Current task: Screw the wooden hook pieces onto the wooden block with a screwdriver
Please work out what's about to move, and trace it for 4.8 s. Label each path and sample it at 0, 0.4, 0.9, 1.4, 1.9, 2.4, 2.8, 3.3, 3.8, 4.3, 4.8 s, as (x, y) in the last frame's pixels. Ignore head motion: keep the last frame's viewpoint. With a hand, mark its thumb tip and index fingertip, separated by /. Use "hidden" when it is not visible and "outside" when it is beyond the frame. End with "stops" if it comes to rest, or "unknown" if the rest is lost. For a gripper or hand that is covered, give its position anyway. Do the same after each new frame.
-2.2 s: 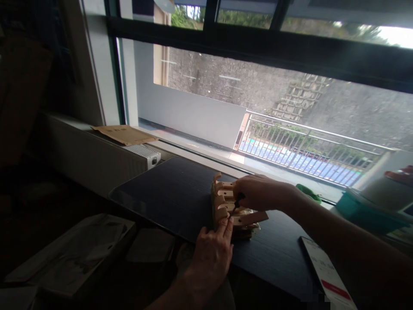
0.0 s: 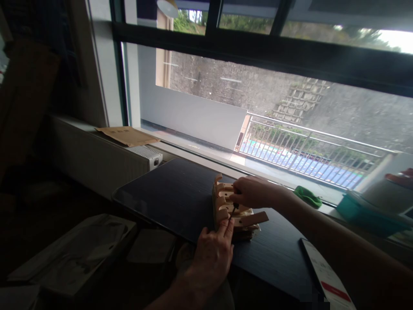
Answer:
right hand: (232, 199)/(239, 202) (236, 201)/(235, 204) (235, 199)/(242, 204) (238, 199)/(244, 203) (238, 198)/(246, 203) (236, 198)/(245, 204) (235, 200)/(243, 205) (244, 206)/(242, 208) (244, 201)/(243, 204) (238, 197)/(242, 202) (237, 199)/(243, 204)

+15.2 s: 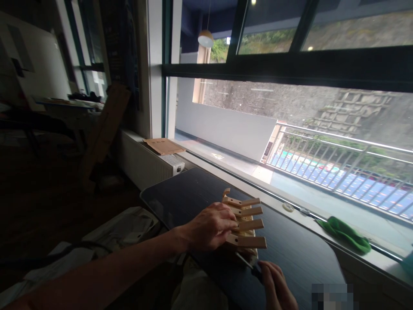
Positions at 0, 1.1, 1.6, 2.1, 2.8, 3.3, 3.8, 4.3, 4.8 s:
small black-handled screwdriver: hidden (247, 202) (228, 219) (228, 218) (228, 219) (228, 220) (228, 218) (230, 216) (233, 216)
left hand: (231, 235)/(244, 234) (248, 212)/(248, 218) (228, 220)/(227, 221) (231, 218)/(230, 220) (235, 219)/(231, 216) (232, 221)/(230, 216) (235, 221)/(232, 216) (241, 216)/(235, 213) (242, 222)/(237, 216)

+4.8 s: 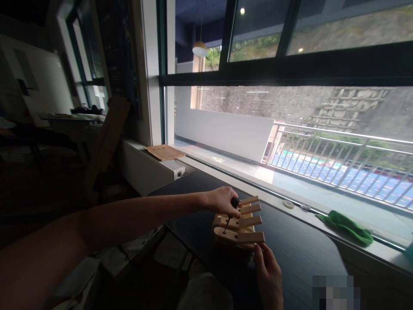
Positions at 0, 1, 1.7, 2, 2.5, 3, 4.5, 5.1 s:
left hand: (240, 219)/(235, 213) (241, 210)/(245, 196) (241, 210)/(246, 198) (240, 208)/(244, 193) (241, 206)/(244, 193) (241, 209)/(246, 200) (241, 211)/(246, 197) (236, 207)/(243, 196)
right hand: (257, 247)/(256, 242) (260, 247)/(259, 243) (223, 250)/(222, 232) stops

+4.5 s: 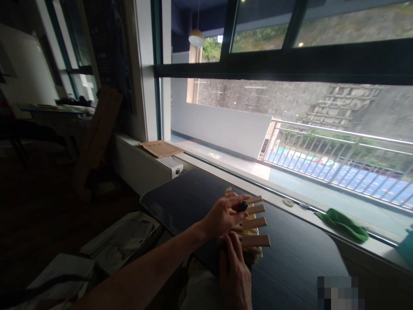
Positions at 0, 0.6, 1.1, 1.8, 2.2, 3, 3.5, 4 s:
left hand: (248, 215)/(252, 200) (242, 210)/(250, 199) (242, 210)/(247, 200) (247, 211)/(249, 201) (251, 215)/(252, 202) (240, 205)/(246, 199) (240, 202)/(243, 197) (237, 203)/(244, 200)

